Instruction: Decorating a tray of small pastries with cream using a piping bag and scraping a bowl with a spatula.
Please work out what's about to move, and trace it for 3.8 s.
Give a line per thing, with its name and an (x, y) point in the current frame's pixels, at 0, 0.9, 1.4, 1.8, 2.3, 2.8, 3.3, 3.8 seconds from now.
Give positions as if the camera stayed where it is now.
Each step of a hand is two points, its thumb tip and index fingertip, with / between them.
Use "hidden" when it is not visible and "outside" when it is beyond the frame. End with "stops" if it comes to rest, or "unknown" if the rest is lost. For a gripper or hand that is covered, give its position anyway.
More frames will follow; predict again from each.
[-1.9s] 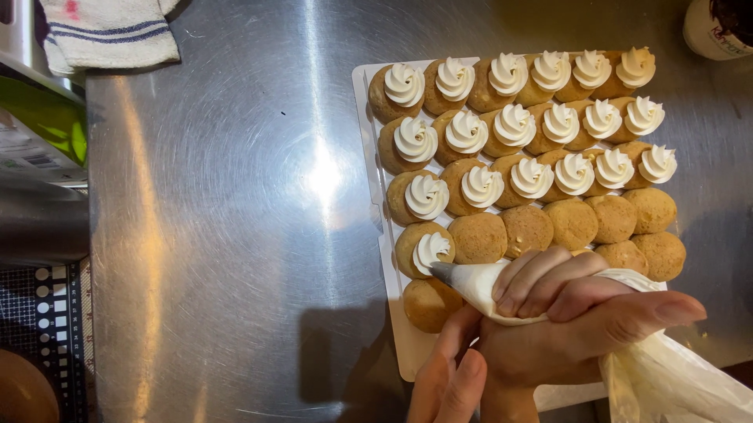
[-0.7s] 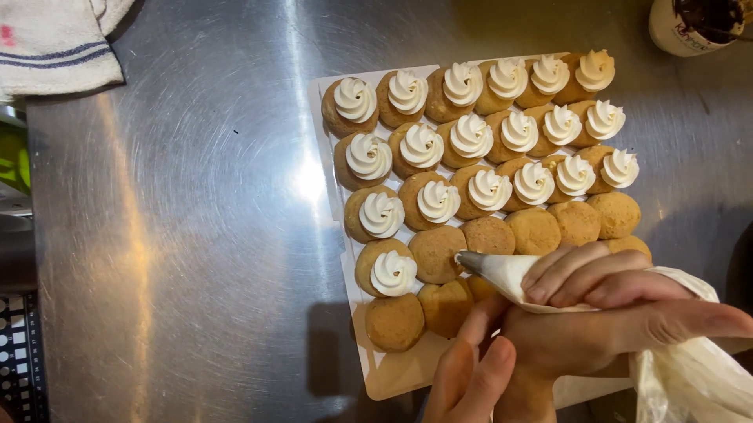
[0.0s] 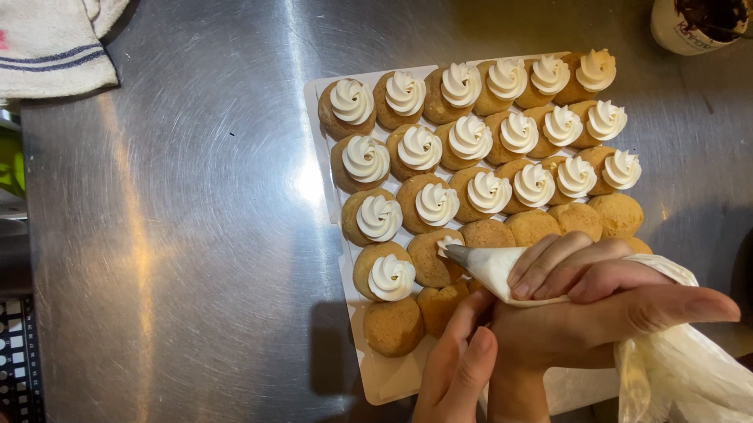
plastic piping bag with metal nozzle: (612, 302) (616, 314) (629, 301) (657, 315) (659, 307) (651, 311) (642, 322) (649, 324)
left hand: (483, 333)/(503, 275) (484, 346)/(517, 285) (494, 336)/(527, 271) (541, 346)/(547, 284) (530, 334)/(549, 272) (522, 350)/(527, 290) (519, 351)/(534, 294) (535, 345)/(556, 292)
right hand: (695, 322)/(592, 284) (690, 324)/(574, 318) (717, 331)/(601, 299) (751, 352)/(632, 302) outside/(625, 297) (735, 346)/(608, 310) (715, 339)/(593, 325) (723, 335)/(604, 312)

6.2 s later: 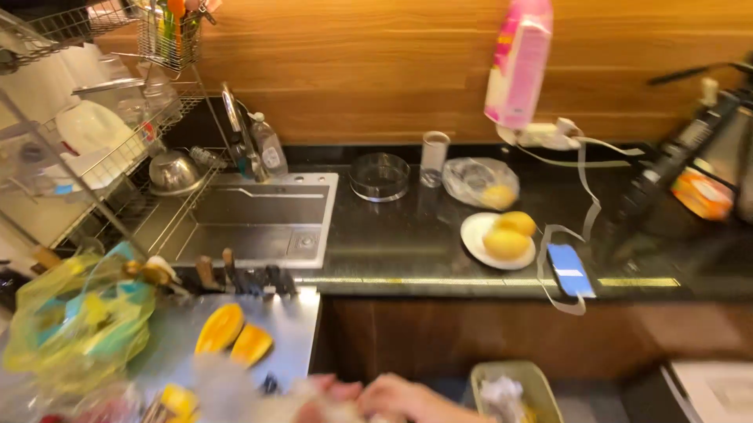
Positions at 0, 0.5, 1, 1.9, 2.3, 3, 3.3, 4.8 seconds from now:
plastic piping bag with metal nozzle: (271, 399) outside hidden hidden hidden hidden hidden hidden
right hand: (386, 412)/(367, 388) (400, 194)/(397, 172) unknown

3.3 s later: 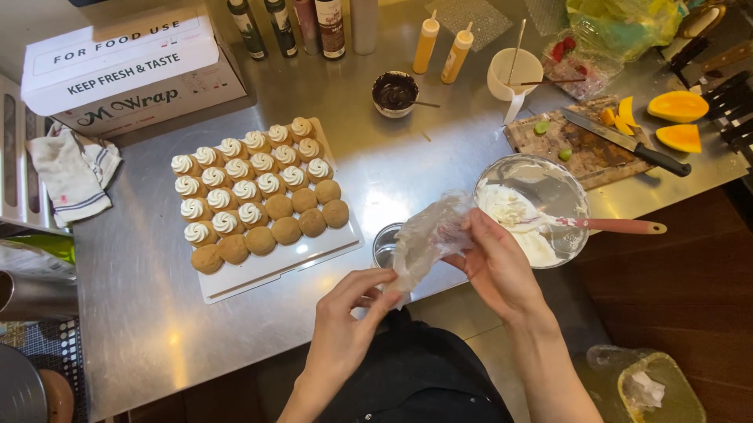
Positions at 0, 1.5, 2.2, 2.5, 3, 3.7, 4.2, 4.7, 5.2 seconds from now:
plastic piping bag with metal nozzle: (429, 241) (402, 265) (402, 265) (402, 265) (402, 265) (402, 265) (402, 265) (393, 260) (403, 265)
pink-handled spatula: (588, 223) (561, 228) (647, 254) (560, 183) (583, 224) (561, 248) (430, 247) (495, 249) (549, 162)
steel mixing bowl of cream: (532, 213) (532, 213) (525, 211) (534, 213) (524, 202) stops
left hand: (400, 298)/(395, 272) (455, 273)/(471, 266) (491, 269)/(521, 259) (510, 275)/(505, 259) (494, 254)/(483, 247) (488, 246)/(483, 239) (332, 274)/(345, 266) (340, 255)/(345, 252) (468, 263)/(477, 253)
right hand: (474, 215)/(454, 221) (583, 233)/(604, 229) (718, 248)/(691, 243) (616, 168)/(596, 169) (611, 214)/(598, 218) (592, 246)/(569, 253) (471, 278)/(461, 265) (553, 260)/(542, 250) (578, 162)/(577, 157)

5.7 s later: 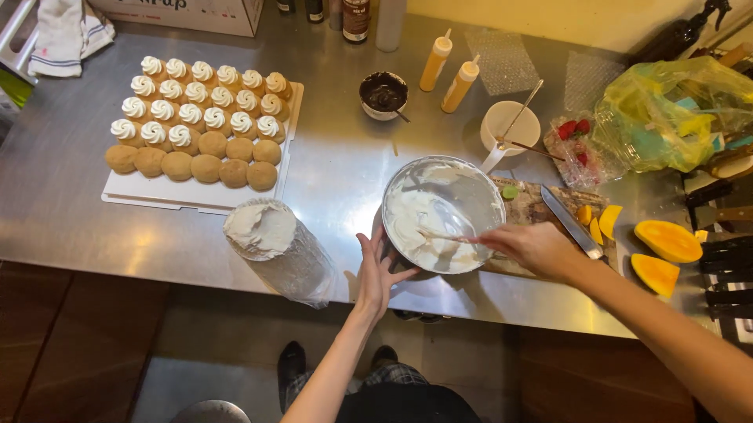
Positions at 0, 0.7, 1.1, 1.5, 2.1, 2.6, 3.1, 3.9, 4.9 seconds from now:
plastic piping bag with metal nozzle: (273, 244) (273, 244) (273, 244) (275, 245) (280, 245) (280, 242) (331, 138) (353, 43) (491, 131)
pink-handled spatula: (465, 239) (449, 267) (330, 235) (373, 265) (451, 274) stops
left hand: (354, 230)/(381, 223) (362, 250)/(384, 237) (233, 266)/(247, 254) (237, 222)/(253, 218) (218, 245)/(254, 243) (221, 231)/(267, 233) (248, 123)/(306, 126) (252, 11)/(330, 15) (405, 83)/(434, 81)
right hand: (488, 247)/(481, 241) (478, 299)/(463, 287) (351, 288)/(352, 268) (410, 301)/(400, 281) (405, 307)/(380, 304) (344, 259)/(319, 246) (409, 153)/(377, 140) (472, 67)/(435, 50) (614, 173)/(590, 136)

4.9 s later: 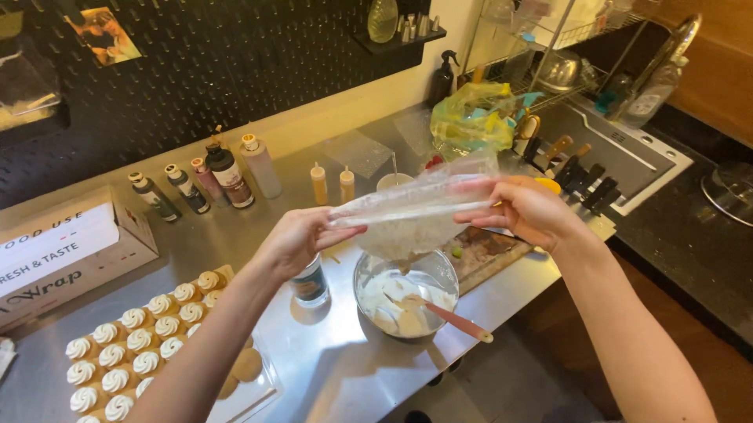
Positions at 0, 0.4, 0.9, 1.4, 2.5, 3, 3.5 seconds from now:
plastic piping bag with metal nozzle: (408, 220) (423, 181) (461, 177) (391, 233) (415, 243) (307, 299) (259, 360)
left hand: (332, 224)/(346, 208) (434, 227)/(404, 186) (539, 187)/(480, 161) (378, 154)/(384, 166) (416, 134)/(421, 177) (259, 274)/(264, 270) outside
right hand: (488, 200)/(460, 187) (521, 111)/(492, 111) (461, 219)/(445, 175) (389, 199)/(394, 211) (408, 209)/(401, 229) (279, 295)/(272, 253) (211, 348)/(231, 326)

